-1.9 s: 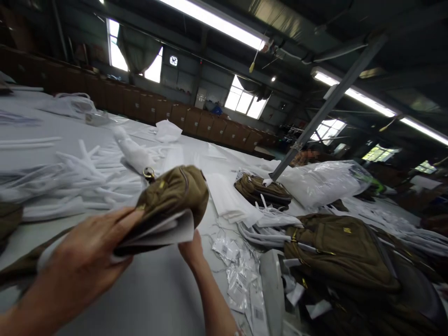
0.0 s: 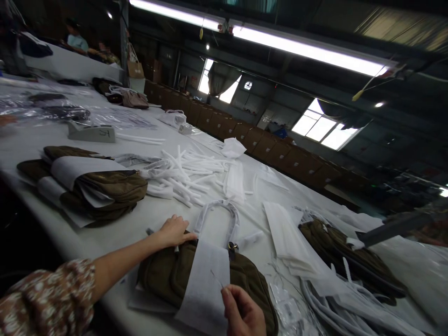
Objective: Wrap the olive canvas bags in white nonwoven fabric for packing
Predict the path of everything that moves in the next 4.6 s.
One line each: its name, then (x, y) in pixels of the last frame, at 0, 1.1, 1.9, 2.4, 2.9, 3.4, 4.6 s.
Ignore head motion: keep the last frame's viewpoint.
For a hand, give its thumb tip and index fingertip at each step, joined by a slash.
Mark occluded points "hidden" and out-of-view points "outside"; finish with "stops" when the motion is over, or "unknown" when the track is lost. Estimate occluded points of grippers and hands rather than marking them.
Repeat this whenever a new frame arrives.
olive canvas bag: (204, 287) (202, 272) stops
white nonwoven fabric strip: (206, 285) (209, 272) stops
hang tag with string: (225, 297) (204, 250) (201, 253) (202, 270) (203, 274) (204, 271) (208, 221)
left hand: (198, 236)/(190, 236) (212, 214)/(209, 220) (193, 219)/(199, 218) (202, 225)/(201, 224) (200, 227)/(198, 229) (199, 228)/(199, 230) (193, 215)/(196, 214)
right hand: (224, 288)/(220, 298) (206, 232)/(203, 238) (201, 226)/(199, 225) (202, 227)/(199, 231) (203, 229)/(199, 234) (205, 226)/(202, 230) (208, 224)/(205, 220)

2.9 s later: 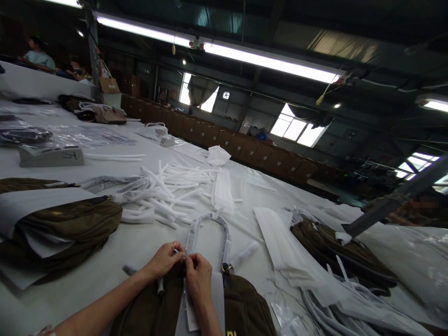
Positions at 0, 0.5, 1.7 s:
hang tag with string: (192, 315) (192, 311) (193, 246)
left hand: (185, 253)/(183, 255) (184, 255)/(184, 258) (175, 242)/(180, 238)
right hand: (189, 256)/(185, 263) (191, 252)/(187, 256) (193, 250)/(189, 245)

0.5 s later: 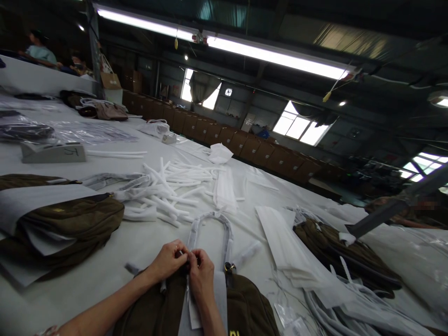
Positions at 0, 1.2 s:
hang tag with string: (195, 313) (196, 246)
left hand: (186, 255)/(186, 258) (177, 241)/(182, 238)
right hand: (193, 252)/(190, 257) (195, 250)/(192, 245)

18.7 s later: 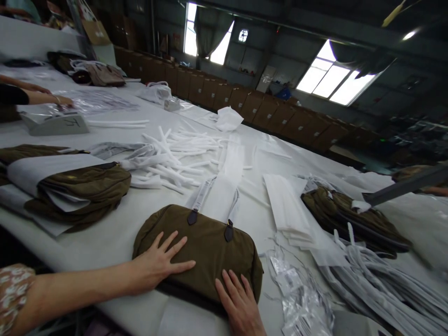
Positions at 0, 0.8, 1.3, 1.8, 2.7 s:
olive canvas bag: (199, 257) (201, 255) (197, 245) stops
white nonwoven fabric strip: (218, 199) (218, 199) (218, 199) (221, 200) (205, 263)
left hand: (161, 277)/(191, 263) (170, 298)/(193, 269) (194, 274)/(215, 268) (196, 266)/(208, 263) (181, 276)/(192, 280)
right hand: (232, 299)/(215, 283) (201, 290)/(200, 263) (237, 215)/(236, 209) (223, 191)/(227, 190) (214, 296)/(205, 274)

